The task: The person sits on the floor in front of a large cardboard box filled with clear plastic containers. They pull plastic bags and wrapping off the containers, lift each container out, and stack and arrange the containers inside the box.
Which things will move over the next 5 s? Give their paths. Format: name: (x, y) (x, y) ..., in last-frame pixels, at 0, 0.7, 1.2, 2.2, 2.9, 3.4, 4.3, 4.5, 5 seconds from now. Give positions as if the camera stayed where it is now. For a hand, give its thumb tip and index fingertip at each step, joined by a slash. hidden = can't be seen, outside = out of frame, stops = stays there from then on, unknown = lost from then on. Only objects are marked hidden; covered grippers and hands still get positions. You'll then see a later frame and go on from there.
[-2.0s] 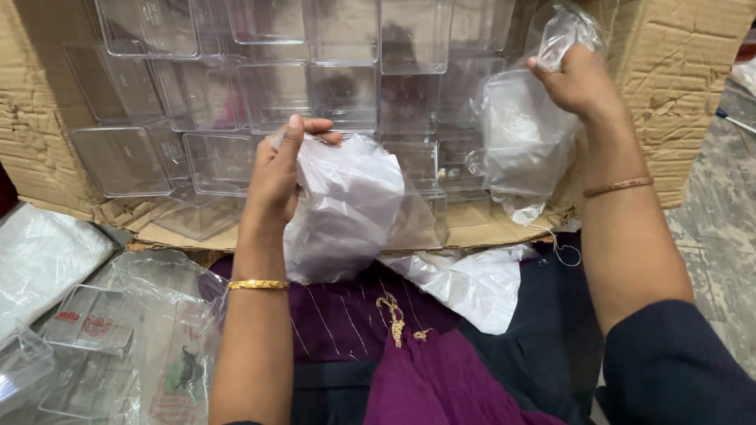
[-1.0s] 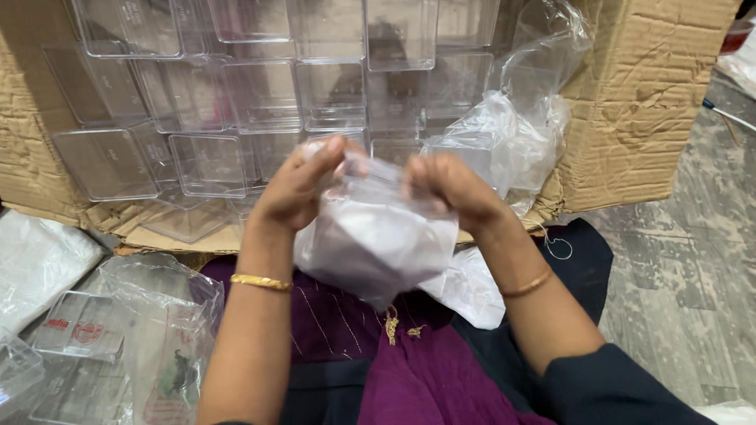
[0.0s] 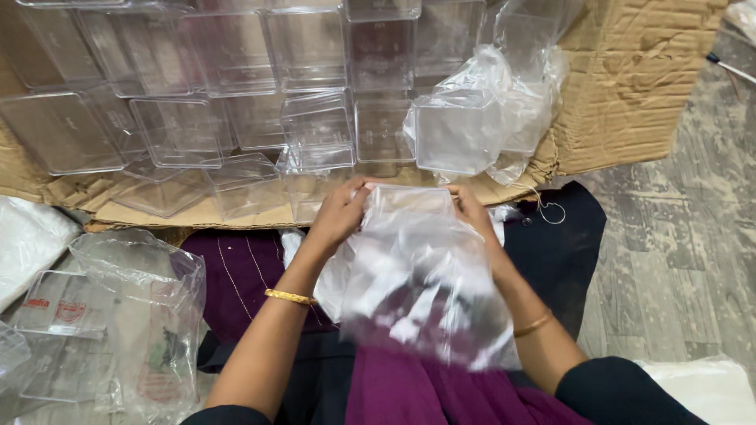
bunch of thin plastic bags: (366, 266) (380, 208) (380, 181) (391, 196) (319, 235) (332, 192) (324, 168) (324, 156) (318, 172)
clear plastic container: (410, 215) (464, 138) (494, 56) (476, 57) (476, 57) (476, 57) (476, 57) hidden hidden
clear plastic container: (317, 195) (317, 195) (317, 195) (317, 195) (323, 186) (342, 128) (419, 146) (426, 165) (406, 191)
left hand: (369, 189)/(374, 189) (385, 149)/(393, 135) (341, 99)/(369, 107) (393, 130)/(392, 150) (281, 162)/(268, 140) (288, 94)/(294, 94) (292, 57)/(314, 68) (266, 44)/(308, 68) (308, 94)/(312, 88)
right hand: (442, 203)/(437, 192) (503, 80)/(478, 93) (479, 69)/(546, 5) (439, 124)/(431, 125) (366, 166)/(345, 139) (374, 83)/(370, 88) (439, 79)/(437, 104) (447, 32)/(463, 23) (344, 96)/(341, 93)

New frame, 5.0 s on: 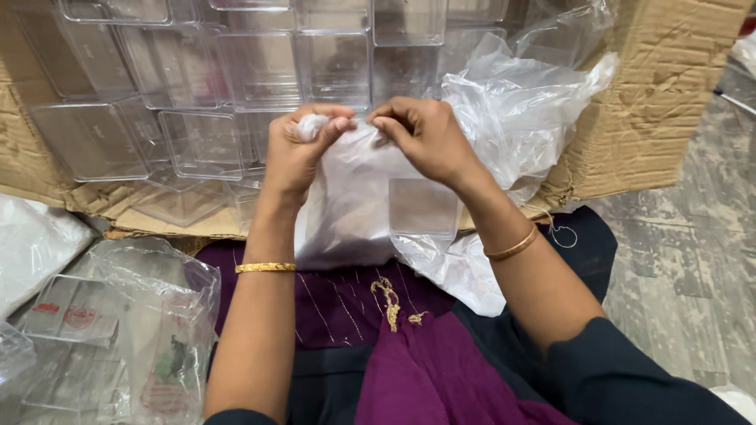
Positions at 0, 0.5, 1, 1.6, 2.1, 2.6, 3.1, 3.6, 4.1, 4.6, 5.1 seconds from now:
bunch of thin plastic bags: (348, 195) (348, 218) (348, 211) (318, 180) (318, 170) (338, 174) (334, 136) (346, 49) outside outside outside
clear plastic container: (334, 68) (334, 68) (334, 68) (334, 68) (346, 119) (371, 91) (370, 113) (401, 104) (399, 111) stops
left hand: (346, 122)/(348, 115) (336, 152)/(346, 157) (340, 149)/(349, 158) (298, 117)/(286, 119) (294, 84)/(299, 78) (320, 41)/(320, 47) outside/(365, 11) outside outside outside outside
right hand: (378, 123)/(375, 120) (376, 135)/(368, 132) (369, 136)/(365, 133) (375, 90)/(366, 84) (382, 77)/(373, 73) (404, 45)/(404, 44) (384, 21)/(369, 23) (444, 5)/(453, 16) outside outside outside

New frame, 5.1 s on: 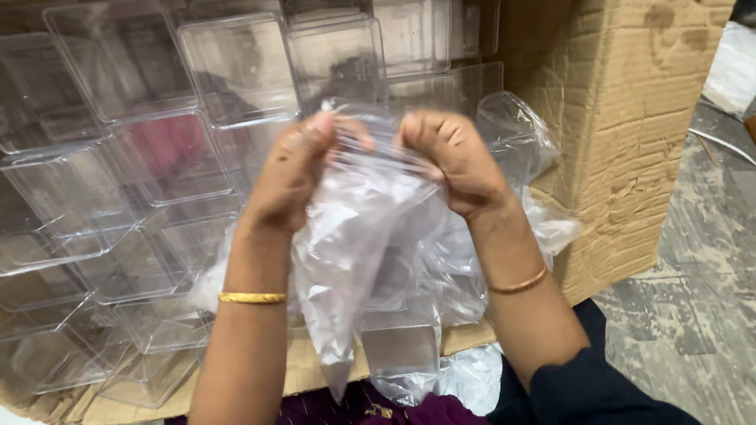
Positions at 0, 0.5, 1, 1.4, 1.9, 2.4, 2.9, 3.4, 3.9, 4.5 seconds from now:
bunch of thin plastic bags: (343, 236) (282, 213) (307, 239) (241, 268) (328, 263) (322, 269) (315, 287) (301, 261) (277, 270) (267, 304)
clear plastic container: (338, 67) (335, 58) (373, 133) (399, 189) (482, 185) stops
clear plastic container: hidden hidden hidden hidden hidden hidden (348, 173) (348, 156) (342, 167) (359, 226)
left hand: (331, 126)/(343, 149) (281, 79)/(289, 22) (310, 100)/(326, 114) (357, 121)/(349, 150) (358, 141)/(371, 155) (369, 165)/(382, 165) (305, 196)/(320, 211) (299, 178)/(312, 142) (263, 163)/(284, 169) (297, 133)/(288, 173)
right hand: (408, 125)/(400, 147) (388, 25)/outside (427, 98)/(419, 96) (428, 137)/(406, 149) (512, 91)/(488, 125) (392, 192)/(382, 165) (389, 196)/(381, 206) (393, 131)/(377, 111) (385, 127)/(376, 122) (363, 177)/(329, 202)

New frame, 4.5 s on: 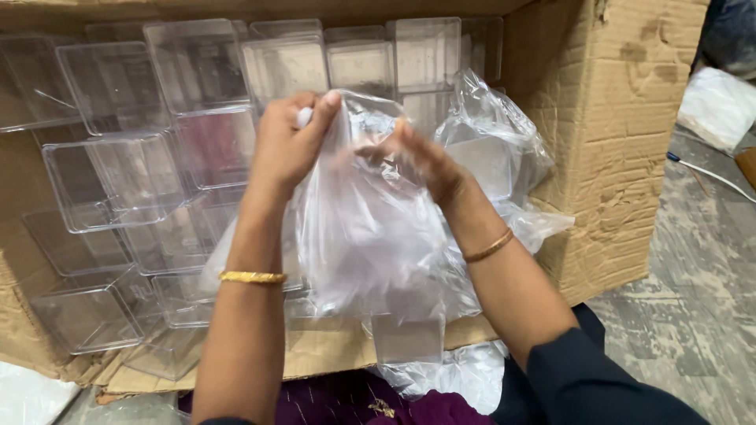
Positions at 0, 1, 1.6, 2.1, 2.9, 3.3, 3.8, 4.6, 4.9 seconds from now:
bunch of thin plastic bags: (295, 242) (327, 231) (316, 227) (312, 227) (262, 185) (269, 193) (270, 198) (244, 283) (271, 268)
clear plastic container: (372, 201) (491, 183) stops
clear plastic container: (286, 71) (286, 71) (286, 71) (286, 71) (284, 67) (283, 65) (281, 71) (295, 47) (252, 148)
left hand: (333, 99)/(321, 136) (336, 150)/(345, 148) (326, 150)/(322, 157) (300, 149)/(312, 167) (240, 62)/(223, 53) (232, 45)/(232, 35) (250, 138)/(264, 133) (268, 239)/(262, 219) (203, 197)/(261, 171)
right hand: (384, 128)/(354, 154) (360, 166)/(356, 149) (361, 154)/(354, 145) (337, 160)/(329, 141) (336, 25)/(340, 17) (328, 37)/(319, 32) (328, 111)/(327, 79) (338, 49)/(343, 13) (293, 156)/(287, 127)

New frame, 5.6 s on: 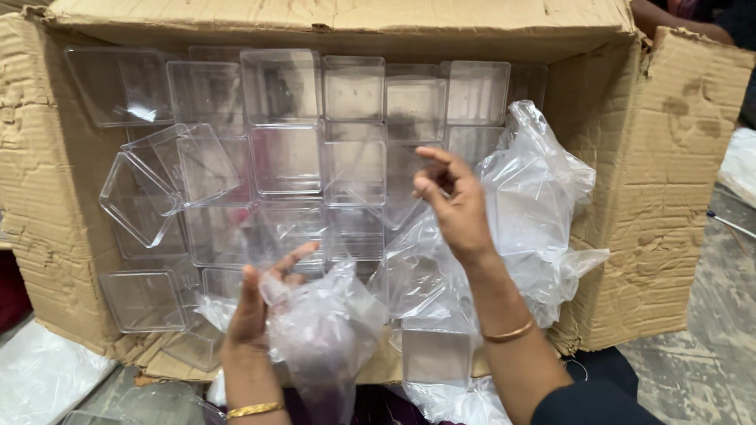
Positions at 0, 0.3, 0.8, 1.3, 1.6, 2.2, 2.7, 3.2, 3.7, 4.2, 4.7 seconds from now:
bunch of thin plastic bags: (321, 331) (356, 319) (364, 324) (370, 340) (370, 343) (381, 315) (367, 302) (382, 295) (365, 266) (349, 253) (336, 254)
clear plastic container: (384, 189) (347, 225) (384, 233) (381, 242) (381, 247) (414, 220) (368, 169) (358, 177) (359, 167) (359, 167) (361, 176)
left hand: (244, 273)/(312, 250) (296, 244)/(364, 241) (333, 246)/(378, 250) (353, 251)/(382, 252) (359, 252)/(387, 252) (401, 251)/(372, 227) (351, 245)/(326, 214) (380, 247)/(385, 249) (348, 206)/(354, 203) (327, 184)/(330, 188) (319, 146)/(318, 137)
right hand: (418, 185)/(420, 163) (400, 237)/(393, 208) (418, 288)/(420, 186) (418, 306)/(411, 188) (414, 307)/(405, 192) (431, 239)/(448, 162) (392, 176)/(403, 141) (377, 177)/(379, 145) (388, 211)/(379, 206) (435, 205)/(423, 204) (404, 145)/(403, 143)

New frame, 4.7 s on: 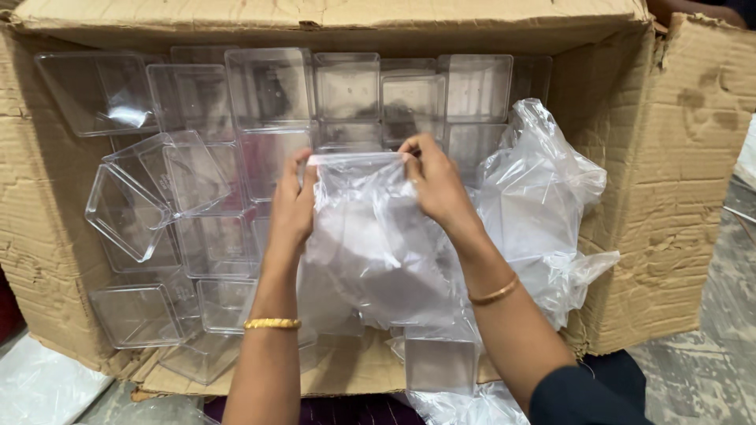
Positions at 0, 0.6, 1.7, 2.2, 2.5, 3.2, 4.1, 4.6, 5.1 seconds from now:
bunch of thin plastic bags: (337, 272) (350, 278) (365, 256) (364, 250) (371, 249) (329, 256) (331, 296) (345, 304) (340, 296)
clear plastic container: (360, 189) (374, 181) (565, 207) stops
clear plastic container: hidden hidden (352, 160) (352, 160) (352, 160) (345, 156) (369, 213) (391, 209) (467, 369)
left hand: (315, 158)/(313, 147) (336, 152)/(337, 153) (352, 167)/(385, 171) (364, 184)/(346, 185) (363, 185)/(358, 201) (312, 158)/(305, 136) (320, 186)/(332, 190) (338, 175)/(338, 202) (424, 221)/(401, 232)
right hand: (405, 153)/(404, 151) (415, 135)/(405, 150) (421, 188)/(416, 136) (399, 181)/(392, 177) (395, 175)/(389, 168) (395, 131)/(387, 117) (406, 180)/(397, 189) (423, 182)/(397, 199) (439, 308)/(417, 304)

